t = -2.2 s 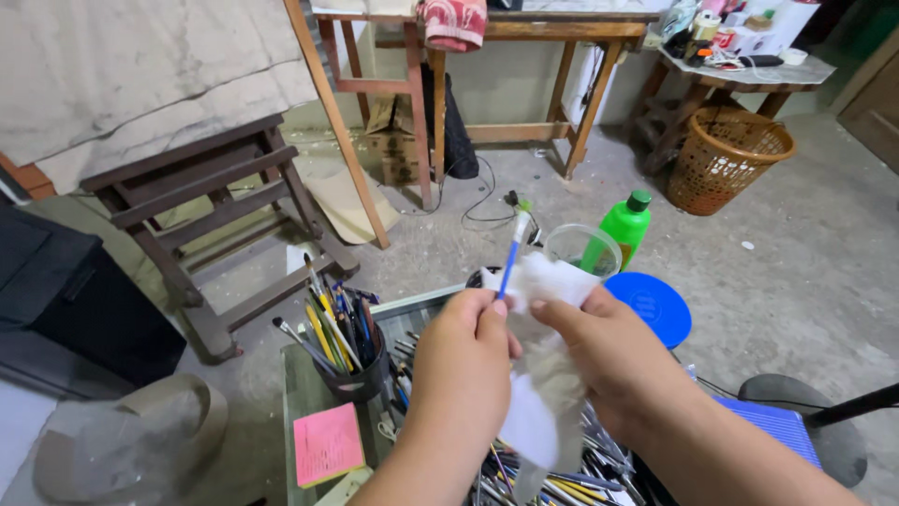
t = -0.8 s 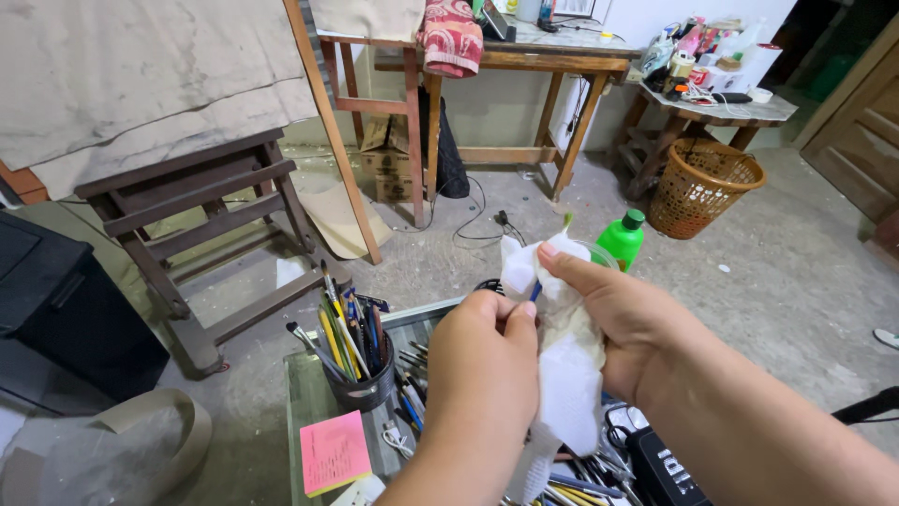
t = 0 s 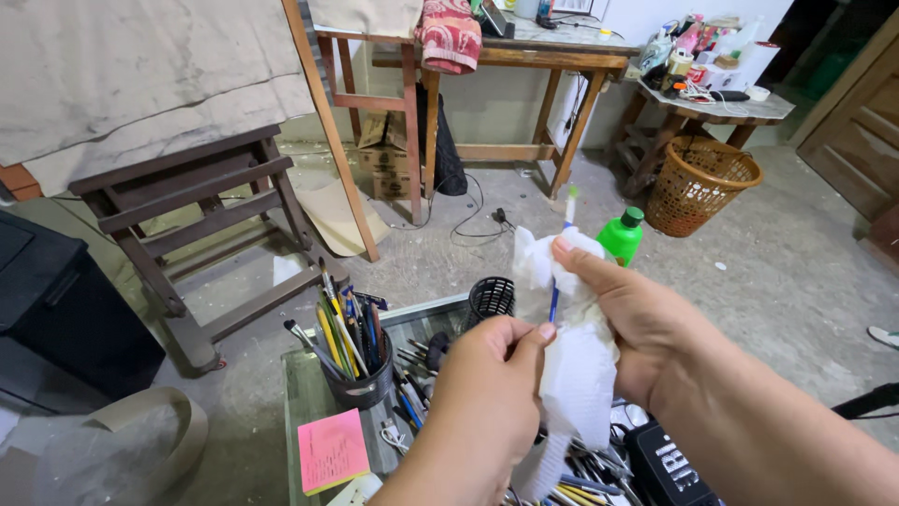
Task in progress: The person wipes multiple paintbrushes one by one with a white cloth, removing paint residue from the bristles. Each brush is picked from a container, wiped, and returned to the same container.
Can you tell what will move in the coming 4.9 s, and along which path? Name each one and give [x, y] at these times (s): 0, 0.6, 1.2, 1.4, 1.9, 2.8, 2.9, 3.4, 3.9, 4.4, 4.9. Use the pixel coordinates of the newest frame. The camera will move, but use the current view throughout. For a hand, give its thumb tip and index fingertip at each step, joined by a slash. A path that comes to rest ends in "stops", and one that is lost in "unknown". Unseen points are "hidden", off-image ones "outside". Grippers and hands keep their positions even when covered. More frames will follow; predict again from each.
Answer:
white cloth: [576, 351] [548, 407] [549, 389] [547, 396] [535, 406] [529, 417] [531, 414] [536, 417] [513, 455] [511, 474] [520, 488]
blue paintbrush with green bristles: [556, 281] [515, 292] [521, 273] [516, 281] [516, 283] [520, 301] [520, 305] [515, 311] [492, 341] [470, 366] [309, 334]
left hand: [548, 330]/[552, 353] [507, 264]/[494, 278] [505, 221]/[517, 231] [497, 234]/[514, 242] [505, 251]/[513, 265] [511, 267]/[531, 281] [508, 273]/[527, 289] [500, 281]/[515, 296] [488, 310]/[488, 327] [461, 333]/[476, 342] [303, 339]/[295, 339]
right hand: [556, 244]/[543, 262] [504, 320]/[494, 334] [525, 276]/[500, 289] [523, 288]/[500, 307] [515, 296]/[495, 309] [509, 305]/[488, 321] [511, 312]/[487, 321] [514, 320]/[485, 333] [491, 359]/[471, 364] [476, 388]/[454, 394] [482, 419]/[471, 439]

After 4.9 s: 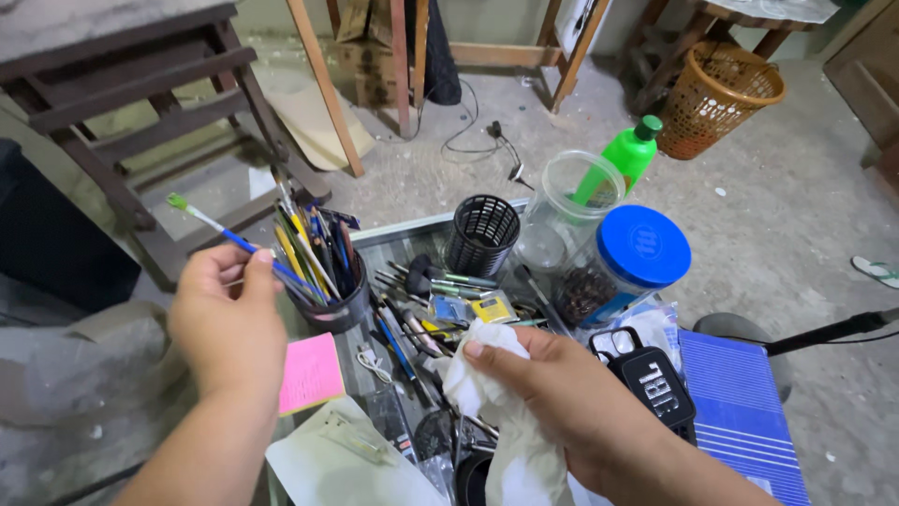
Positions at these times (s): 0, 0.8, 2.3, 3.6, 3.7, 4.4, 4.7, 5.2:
white cloth: [508, 415] [526, 400] [541, 396] [540, 303] [558, 313] [567, 306] [582, 286] [598, 249]
blue paintbrush with green bristles: [253, 250] [291, 261] [303, 261] stops
white-handled paintbrush with dark bristles: hidden hidden [414, 342] [505, 222] [527, 233] [534, 218] [538, 219] [549, 224]
left hand: [265, 256]/[255, 256] [297, 279]/[273, 296] [443, 383]/[433, 393] [502, 299]/[498, 318] [520, 303]/[507, 329] [528, 266]/[525, 310] [521, 236]/[538, 288] [558, 259]/[518, 294]
right hand: [469, 345]/[456, 365] [478, 340]/[476, 362] [540, 309]/[513, 343] [582, 172]/[514, 196] [535, 193]/[486, 220] [537, 193]/[509, 223] [554, 163]/[530, 210] [570, 115]/[549, 142]

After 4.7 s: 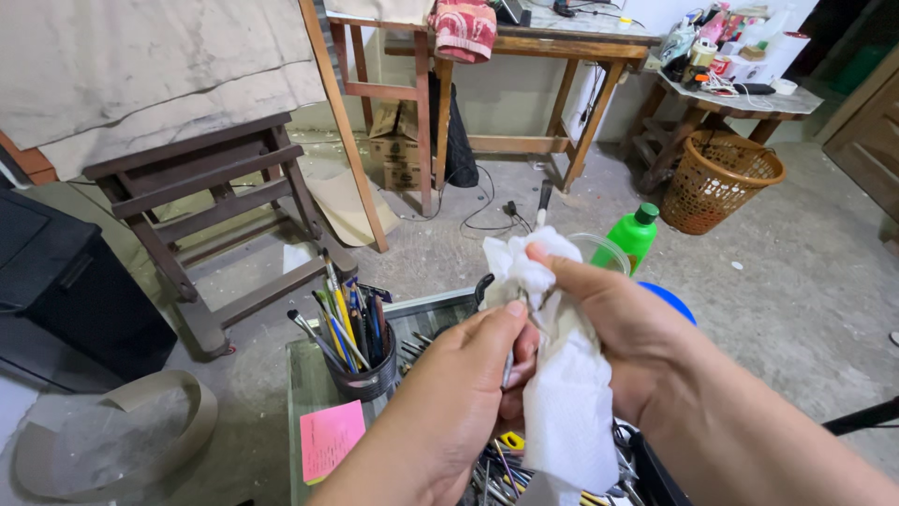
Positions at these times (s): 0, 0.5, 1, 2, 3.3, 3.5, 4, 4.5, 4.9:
white cloth: [565, 358] [580, 327] [548, 365] [566, 336] [546, 394] [540, 391] [512, 405] [516, 430] [542, 491]
white-handled paintbrush with dark bristles: [524, 302] [531, 307] [518, 318] [525, 312] [504, 310] [501, 290] [472, 288] [473, 315] [498, 403]
left hand: [511, 316]/[526, 360] [538, 336]/[508, 364] [514, 306]/[533, 351] [511, 329]/[530, 373] [495, 232]/[501, 253] [484, 215]/[499, 233] [445, 210]/[459, 221] [458, 231]/[446, 262] [490, 321]/[494, 345]
right hand: [538, 257]/[519, 294] [551, 218]/[535, 239] [517, 252]/[492, 286] [552, 227]/[522, 258] [504, 293]/[480, 318] [508, 278]/[476, 297] [495, 308]/[457, 336] [485, 363]/[468, 392] [491, 382]/[465, 397]

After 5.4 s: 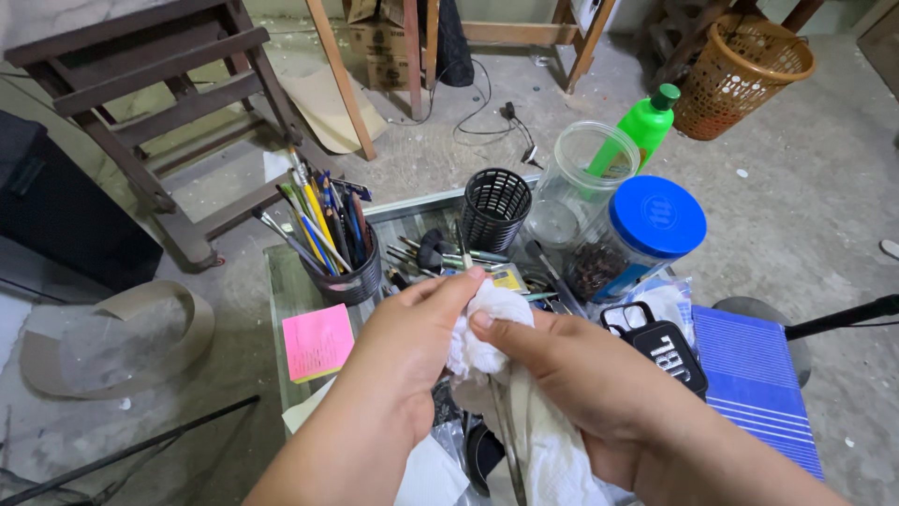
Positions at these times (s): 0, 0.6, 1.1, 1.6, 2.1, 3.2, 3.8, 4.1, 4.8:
white cloth: [523, 401] [512, 387] [500, 377] [490, 372] [497, 370] [498, 362] [495, 371] stops
white-handled paintbrush with dark bristles: [486, 358] [477, 347] [465, 333] [460, 320] [469, 314] [470, 293] [468, 288] [465, 285] [460, 296]
left hand: [475, 270]/[488, 282] [463, 263]/[478, 280] [454, 253]/[466, 271] [435, 236]/[468, 253] [451, 241]/[470, 261] [443, 226]/[467, 237] [459, 256]/[471, 277] [457, 260]/[477, 278] [451, 268]/[472, 285]
right hand: [474, 315]/[453, 342] [467, 314]/[447, 338] [457, 309]/[430, 335] [454, 302]/[432, 330] [464, 303]/[438, 323] [475, 291]/[446, 315] [471, 319]/[457, 336] [470, 317]/[452, 332] [461, 320]/[440, 345]

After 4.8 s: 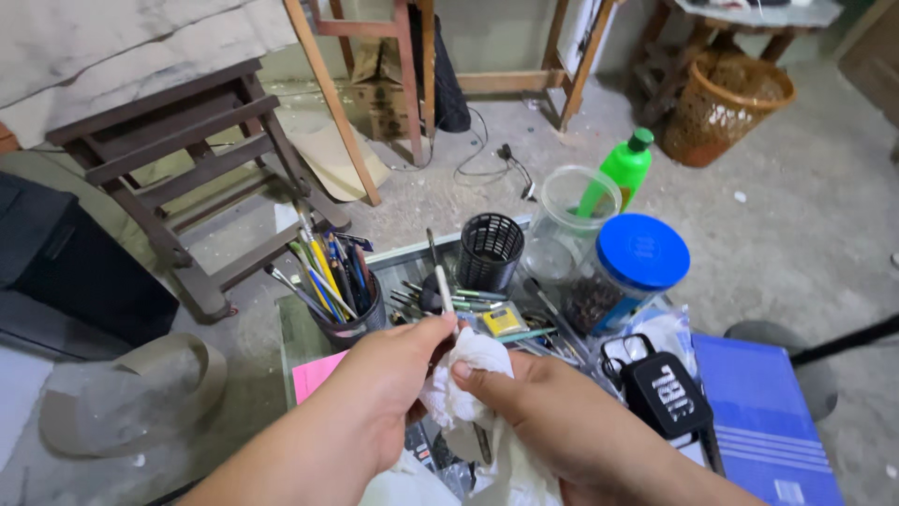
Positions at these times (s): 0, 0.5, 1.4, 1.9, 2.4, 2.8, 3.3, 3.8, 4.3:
white cloth: [489, 424] [515, 421] [493, 405] [473, 372] [523, 360] [548, 358] [563, 334] [531, 261] [515, 281]
white-handled paintbrush with dark bristles: [457, 344] [497, 323] [467, 318] [436, 300] [497, 374] [511, 379] [465, 333] [436, 293] [426, 280]
left hand: [447, 318]/[468, 333] [498, 294]/[520, 312] [451, 288]/[473, 297] [432, 274]/[434, 290] [504, 337]/[509, 340] [524, 346]/[536, 370] [504, 299]/[503, 334] [467, 266]/[463, 268] [484, 259]/[453, 249]
right hand: [455, 368]/[437, 392] [493, 338]/[475, 357] [468, 327]/[451, 350] [458, 346]/[452, 353] [510, 276]/[486, 295] [533, 256]/[503, 277] [584, 234]/[552, 224] [579, 237]/[555, 214] [552, 234]/[501, 237]

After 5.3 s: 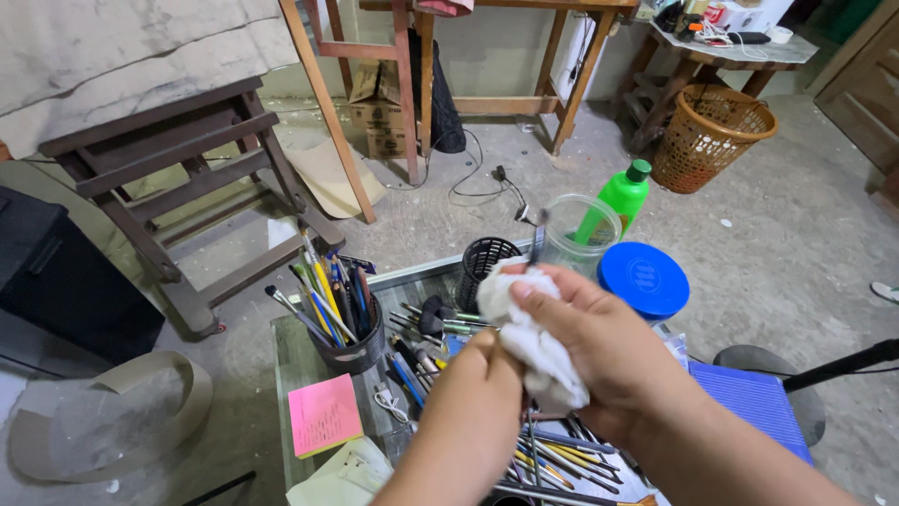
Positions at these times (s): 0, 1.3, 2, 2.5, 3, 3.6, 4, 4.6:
white cloth: [531, 337] [502, 386] [455, 436] [466, 433] [481, 436] [523, 449] [569, 475] [599, 468]
white-handled paintbrush with dark bristles: [513, 337] [491, 333] [328, 314] [292, 307] [313, 304] stops
left hand: [512, 330]/[529, 339] [485, 291]/[488, 297] [294, 283]/[299, 291] [286, 301]/[281, 307] [309, 294]/[302, 301] [317, 407]/[304, 417] [415, 443]/[412, 444] [418, 423]/[407, 435]
right hand: [518, 279]/[494, 273] [479, 329]/[470, 347] [440, 401]/[444, 408] [442, 388]/[442, 406] [458, 390]/[456, 410] [504, 401]/[500, 424] [552, 421]/[541, 437] [583, 422]/[574, 439]

